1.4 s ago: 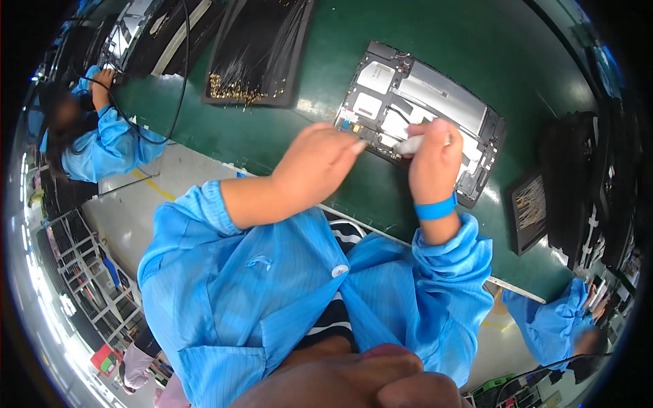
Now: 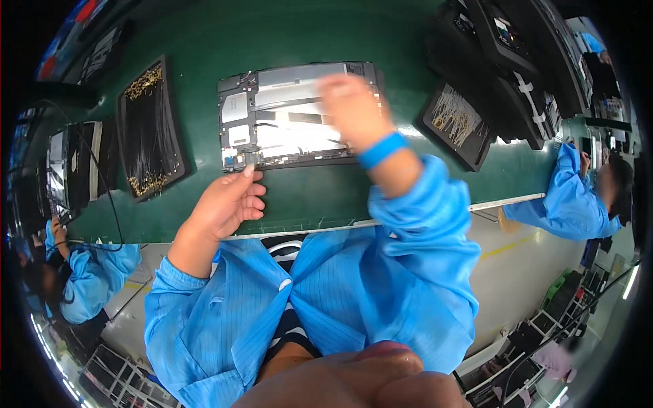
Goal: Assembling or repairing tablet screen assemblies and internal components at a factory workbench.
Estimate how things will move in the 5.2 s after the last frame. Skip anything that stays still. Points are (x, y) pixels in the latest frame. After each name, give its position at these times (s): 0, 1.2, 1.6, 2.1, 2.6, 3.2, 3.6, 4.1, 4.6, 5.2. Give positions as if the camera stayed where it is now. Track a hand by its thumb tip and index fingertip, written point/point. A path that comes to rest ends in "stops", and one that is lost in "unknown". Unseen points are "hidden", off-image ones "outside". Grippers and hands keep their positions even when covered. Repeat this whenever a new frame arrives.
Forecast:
open tablet assembly on foam pad: (301, 115) (301, 115) (301, 115) (301, 115) (301, 115) (301, 115) (301, 115) (277, 37) outside outside
open tablet assembly on gray-edged foam pad: hidden hidden hidden hidden hidden hidden hidden (52, 183) (67, 166) (48, 198)
white pen-shaped pressing tool: hidden (374, 214) (380, 162) (370, 152) (367, 151) (394, 162) (410, 168) (376, 86) (316, 74) (327, 91)
thin gray antenna cable: hidden (344, 190) (343, 176) (342, 159) (251, 184) (249, 182) hidden hidden hidden hidden
left hand: (252, 169)/(262, 178) (322, 198)/(328, 185) (323, 165)/(326, 158) (321, 170)/(326, 159) (320, 174)/(325, 156) (319, 174)/(322, 160) (250, 132)/(234, 110) (157, 113)/(156, 107) (68, 189)/(77, 194) (39, 232)/(36, 226)
right hand: (323, 92)/(324, 92) (363, 185)/(358, 190) (404, 125)/(388, 122) (402, 127)/(388, 119) (402, 133)/(379, 123) (335, 148)/(334, 139) (403, 121)/(404, 119) (356, 31)/(355, 47) (290, 37)/(299, 39) (309, 49)/(315, 51)

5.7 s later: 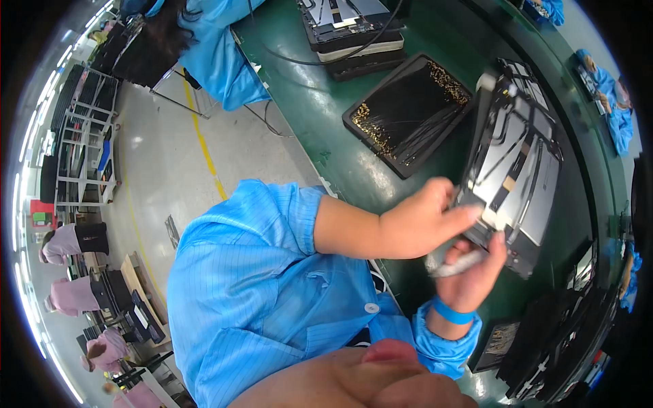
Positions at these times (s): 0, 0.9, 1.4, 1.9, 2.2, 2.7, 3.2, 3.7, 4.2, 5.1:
open tablet assembly on gray-edged foam pad: (512, 171) (481, 232) stops
white pen-shaped pressing tool: (456, 265) hidden hidden hidden (451, 285) (476, 254) (474, 248) stops
thin black antenna cable: hidden hidden hidden (426, 270) (463, 243) (454, 224) (443, 205) (432, 187) (459, 228) (452, 216)
left hand: (469, 206)/(469, 206) (458, 122)/(457, 107) (467, 181)/(468, 174) (417, 256)/(430, 258) (449, 238)/(458, 238) (448, 231)/(458, 231) (449, 230)/(458, 231) (446, 200)/(435, 208) (447, 226)/(463, 221) (439, 209)/(445, 195)
right hand: (504, 236)/(483, 220) (485, 297)/(488, 294) (466, 270)/(458, 257) (434, 272)/(419, 270) (482, 262)/(472, 254) (498, 261)/(498, 253) (485, 245)/(485, 240) (505, 247)/(497, 240) (499, 248)/(491, 243) (506, 251)/(499, 243)

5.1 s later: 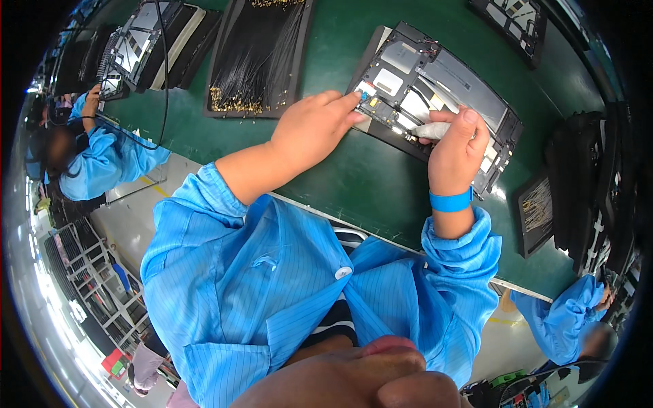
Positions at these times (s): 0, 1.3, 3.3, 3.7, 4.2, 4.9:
white pen-shaped pressing tool: (432, 131) (414, 161) (439, 234) (418, 225) (436, 188) (428, 144)
thin black antenna cable: (377, 115) hidden hidden (400, 163) hidden hidden
left hand: (357, 119)/(353, 100) (359, 135)/(370, 115) (394, 144)/(416, 133) (374, 157)/(400, 145) (385, 141)/(397, 131) (377, 141)/(393, 130)
right hand: (467, 114)/(456, 107) (403, 111)/(401, 103) (455, 184)/(445, 164) (418, 175)/(404, 169) (453, 144)/(438, 135) (456, 139)/(459, 124)

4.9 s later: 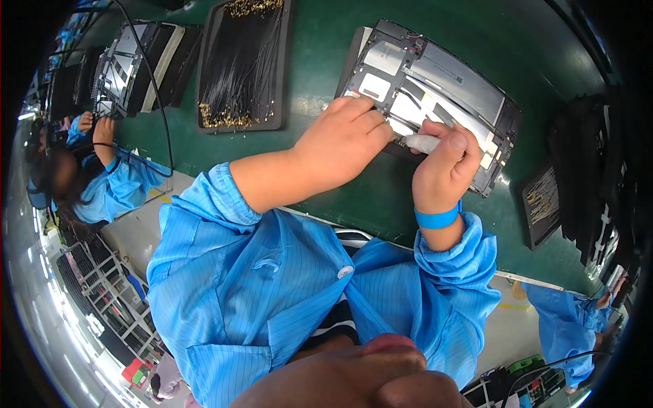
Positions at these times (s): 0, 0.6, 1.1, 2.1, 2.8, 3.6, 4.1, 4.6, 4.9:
white pen-shaped pressing tool: (422, 144) (411, 142) (417, 147) hidden hidden (471, 221) (476, 183) (463, 180) (470, 172)
thin black antenna cable: hidden hidden (355, 125) (366, 118) (427, 72) stops
left hand: (371, 143)/(385, 131) (373, 141)/(377, 128) (329, 97)/(331, 122) (360, 136)/(361, 156) (356, 128)/(363, 150) (428, 177)/(442, 171) (425, 170)/(440, 165) stops
right hand: (451, 137)/(454, 120) (395, 119)/(400, 114) (434, 110)/(429, 107) (379, 101)/(383, 100) (546, 220)/(542, 221) (505, 189)/(486, 188) (507, 184)/(496, 168) (475, 169)/(474, 161) (481, 160)/(476, 157)

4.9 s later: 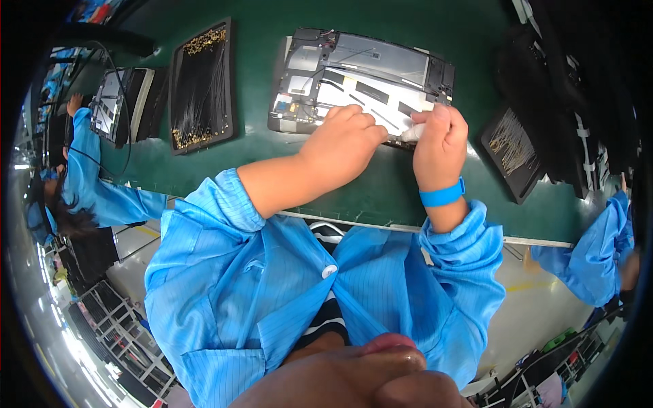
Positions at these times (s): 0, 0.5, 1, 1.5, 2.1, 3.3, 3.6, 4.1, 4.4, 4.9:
open tablet assembly on gray-edged foam pad: (363, 87) (363, 87) (367, 88) (350, 78) outside hidden hidden hidden hidden hidden
open tablet assembly on black foam pad: hidden hidden outside outside outside (319, 96) (344, 133) (344, 119) (352, 109) (345, 102)
white pen-shaped pressing tool: (413, 134) (435, 161) (452, 185) (434, 162) (480, 39) hidden hidden hidden hidden (366, 198)
left hand: (369, 144)/(380, 136) (369, 142)/(377, 137) (278, 93)/(271, 85) (259, 72)/(260, 71) (272, 69)/(275, 79) (257, 99)/(263, 79) (282, 105)/(265, 95) (271, 114)/(263, 107) (278, 88)/(278, 87) (194, 80)/(197, 85)
right hand: (419, 118)/(416, 118) (395, 117)/(398, 114) (452, 133)/(457, 130) (414, 108)/(408, 128) (502, 23)/(492, 25) (390, 192)/(376, 166) (434, 138)/(443, 132) (428, 155)/(439, 142) (457, 132)/(466, 127) (349, 158)/(352, 147)

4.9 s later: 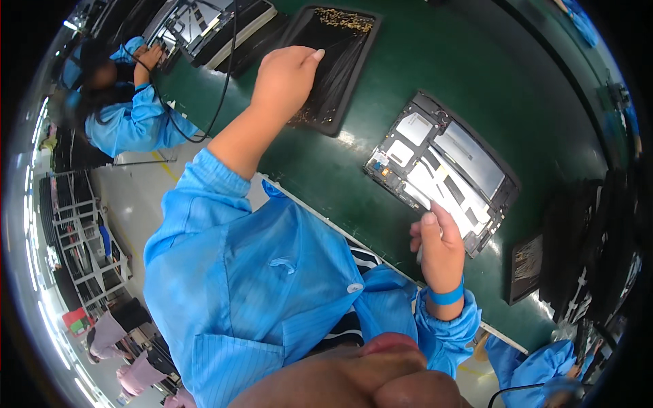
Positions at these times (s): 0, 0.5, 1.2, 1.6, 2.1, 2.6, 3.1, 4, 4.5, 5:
white pen-shaped pressing tool: (420, 253) (438, 226) (443, 217) (430, 210) (427, 207) (429, 209) (423, 214) (448, 224) (444, 219) (435, 168)
thin black antenna cable: (332, 48) (404, 160) (329, 149) (328, 147) (327, 148) (327, 147) (329, 146) (358, 132) (390, 208) (402, 183)
left hand: (325, 54)/(320, 58) (375, 156)/(387, 146) (391, 196)/(401, 189) (390, 197)/(400, 189) (389, 197)/(400, 189) (389, 199)/(399, 191) (386, 197)/(399, 187) (369, 135)/(369, 155) (371, 209)/(373, 210) (388, 190)/(381, 201)
right hand: (428, 217)/(426, 204) (443, 178)/(427, 174) (471, 210)/(472, 196) (447, 216)/(457, 198) (443, 212)/(451, 194) (447, 212)/(455, 197) (408, 194)/(414, 188) (479, 211)/(476, 199) (467, 192)/(462, 180) (421, 165)/(425, 162)

